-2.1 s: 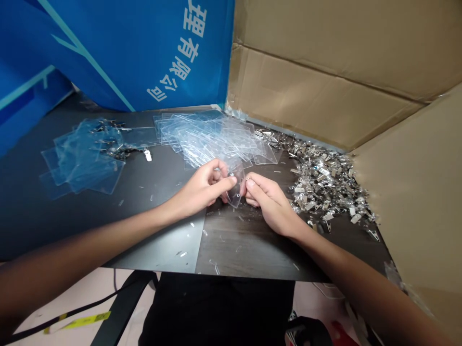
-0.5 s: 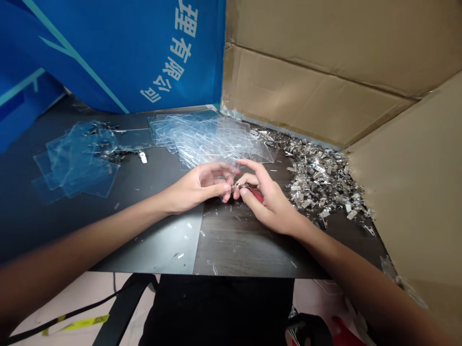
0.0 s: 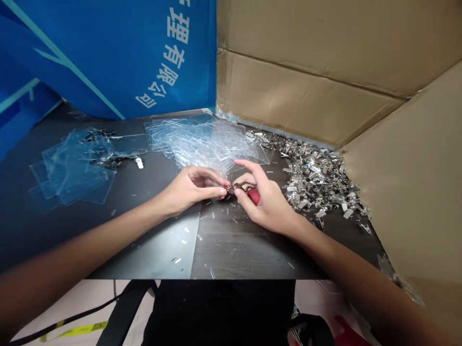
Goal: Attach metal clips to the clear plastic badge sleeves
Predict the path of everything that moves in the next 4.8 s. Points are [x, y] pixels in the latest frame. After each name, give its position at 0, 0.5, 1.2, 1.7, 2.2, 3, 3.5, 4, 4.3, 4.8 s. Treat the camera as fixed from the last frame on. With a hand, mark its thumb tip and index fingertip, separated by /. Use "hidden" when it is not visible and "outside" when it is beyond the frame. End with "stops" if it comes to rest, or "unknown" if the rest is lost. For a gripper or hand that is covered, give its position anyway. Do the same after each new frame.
clear plastic badge sleeve: [215, 186] [184, 159] [79, 126] hidden hidden hidden hidden hidden hidden hidden
metal badge clip: [234, 189] [210, 155] [108, 133] hidden hidden hidden hidden hidden hidden hidden
clear plastic badge sleeve: hidden hidden hidden hidden hidden hidden hidden [185, 144] [195, 157] [215, 178]
metal badge clip: hidden hidden hidden hidden hidden hidden [287, 156] [273, 157] [256, 163] [247, 185]
pile of clear sleeves with clips: [79, 165] [79, 165] [79, 165] [81, 180] [57, 179] [53, 176] stops
left hand: [231, 195]/[227, 188] [210, 162]/[200, 155] [126, 105]/[96, 95] [126, 152]/[124, 142] [111, 162]/[112, 157] [181, 153]/[192, 146] [181, 151]/[189, 150] [176, 134]/[186, 138] [197, 151]/[199, 141] [226, 180]/[224, 178]
right hand: [236, 192]/[231, 165] [274, 158]/[265, 154] [283, 154]/[279, 155] [283, 161]/[285, 167] [282, 166]/[286, 168] [281, 162]/[282, 164] [284, 158]/[280, 149] [277, 159]/[264, 154] [254, 167]/[247, 157] [232, 187]/[232, 191]

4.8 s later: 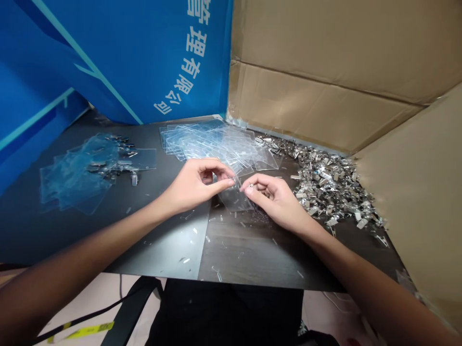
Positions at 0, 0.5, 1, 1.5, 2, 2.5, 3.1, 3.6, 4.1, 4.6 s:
clear plastic badge sleeve: [225, 181] [228, 185] [247, 190] [246, 197] [236, 186] [230, 194] [232, 191] [231, 191] [226, 190] [226, 190]
metal badge clip: [257, 188] [255, 192] hidden hidden hidden hidden hidden hidden [241, 194] [251, 194]
left hand: [237, 183]/[234, 181] [239, 187]/[231, 179] [240, 195]/[232, 199] [248, 202]/[238, 195] [231, 198]/[232, 181] [240, 196]/[236, 173] [241, 187]/[233, 169] [241, 190]/[234, 166] [239, 187]/[232, 163] [244, 198]/[240, 165]
right hand: [243, 190]/[241, 193] [244, 194]/[243, 196] [255, 191]/[247, 197] [255, 195]/[244, 200] [250, 194]/[240, 198] [251, 195]/[238, 183] [246, 192]/[233, 184] [240, 198]/[239, 184] [241, 200]/[238, 184] [242, 199]/[243, 184]

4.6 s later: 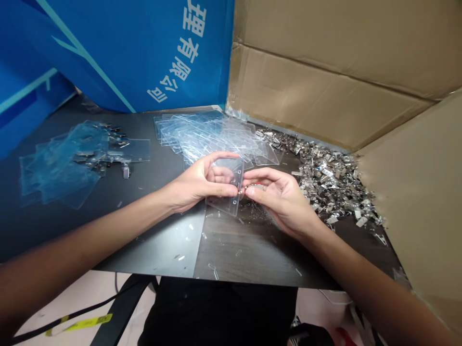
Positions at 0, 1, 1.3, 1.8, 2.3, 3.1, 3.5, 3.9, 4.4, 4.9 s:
clear plastic badge sleeve: [224, 185] [219, 179] [223, 182] [196, 148] [84, 115] hidden hidden hidden hidden hidden
metal badge clip: [251, 189] [247, 186] [250, 189] [223, 150] hidden hidden hidden hidden hidden hidden
clear plastic badge sleeve: hidden hidden hidden hidden hidden hidden hidden [202, 149] [230, 177] [240, 189]
metal badge clip: hidden hidden hidden hidden hidden hidden [292, 160] [277, 164] [255, 178] [252, 178]
left hand: [243, 194]/[239, 159] [243, 192]/[238, 188] [245, 194]/[236, 190] [218, 146]/[212, 141] [128, 117]/[85, 93] [204, 157]/[214, 158] [205, 158]/[214, 158] [213, 143]/[215, 147] [241, 172]/[241, 165] [244, 191]/[239, 176]
right hand: [242, 195]/[243, 179] [242, 191]/[240, 184] [245, 194]/[239, 190] [277, 172]/[270, 166] [301, 174]/[294, 173] [295, 160]/[288, 158] [291, 159]/[285, 158] [268, 162]/[272, 160] [251, 180]/[239, 176] [236, 196]/[244, 192]

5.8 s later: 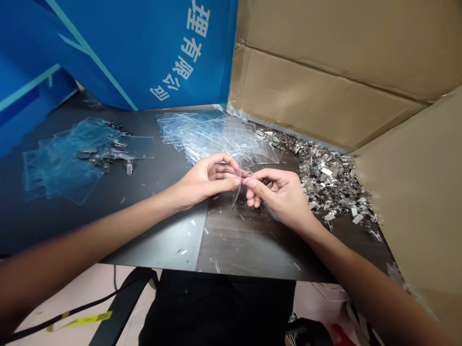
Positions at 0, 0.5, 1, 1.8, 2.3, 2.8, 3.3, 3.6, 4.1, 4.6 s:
clear plastic badge sleeve: [237, 185] [233, 182] [234, 186] [226, 184] [228, 179] [224, 180] [222, 176] [200, 151] [96, 94] hidden
metal badge clip: [248, 174] [255, 191] [244, 186] [252, 185] [256, 181] [252, 186] [247, 180] [226, 154] [124, 116] [122, 127]
left hand: [245, 186]/[237, 172] [242, 180]/[232, 168] [245, 184]/[230, 166] [246, 183]/[245, 179] [243, 181]/[239, 179] [243, 189]/[243, 180] [240, 182]/[236, 179] [221, 155]/[214, 152] [111, 114]/[108, 105] unknown
right hand: [241, 183]/[243, 189] [249, 180]/[236, 192] [241, 185]/[237, 197] [246, 192]/[238, 163] [247, 185]/[244, 170] [242, 189]/[246, 185] [244, 192]/[240, 178] [282, 164]/[274, 156] [309, 158]/[308, 149] [313, 150]/[312, 151]

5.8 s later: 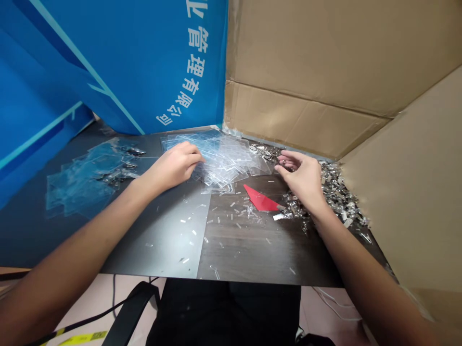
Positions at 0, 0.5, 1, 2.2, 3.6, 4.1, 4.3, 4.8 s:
clear plastic badge sleeve: hidden [200, 161] [223, 191] [225, 186] [226, 189] [228, 191] stops
metal badge clip: [284, 163] [276, 163] [251, 174] [250, 200] [250, 198] [240, 194] stops
left hand: [198, 161]/[205, 165] [197, 150]/[204, 154] [234, 193]/[236, 177] [224, 186]/[231, 186] [230, 185]/[222, 169] [235, 187]/[229, 175] [237, 190]/[232, 176] [240, 200]/[234, 185]
right hand: [277, 165]/[277, 154] [273, 163]/[269, 157] [254, 179]/[247, 176] [246, 185]/[233, 194] [246, 195]/[229, 192] [240, 193]/[241, 200] stops

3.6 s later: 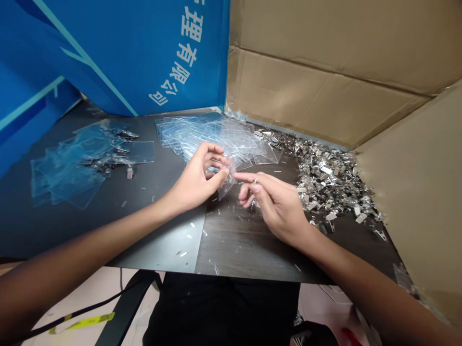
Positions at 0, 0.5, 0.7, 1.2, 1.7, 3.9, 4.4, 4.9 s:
metal badge clip: [255, 190] [244, 185] [242, 187] [245, 187] [249, 188] hidden hidden hidden
left hand: [232, 174]/[223, 156] [237, 177]/[231, 162] [240, 180]/[234, 164] [243, 191]/[236, 174] [240, 188]/[228, 189] [154, 130]/[145, 118] [186, 141]/[191, 144] [188, 127]/[195, 131]
right hand: [250, 186]/[231, 182] [243, 183]/[244, 192] [238, 186]/[241, 194] [241, 187]/[242, 190] [237, 196]/[235, 189] [322, 159]/[314, 155] [340, 151]/[335, 137] [344, 147]/[347, 126]

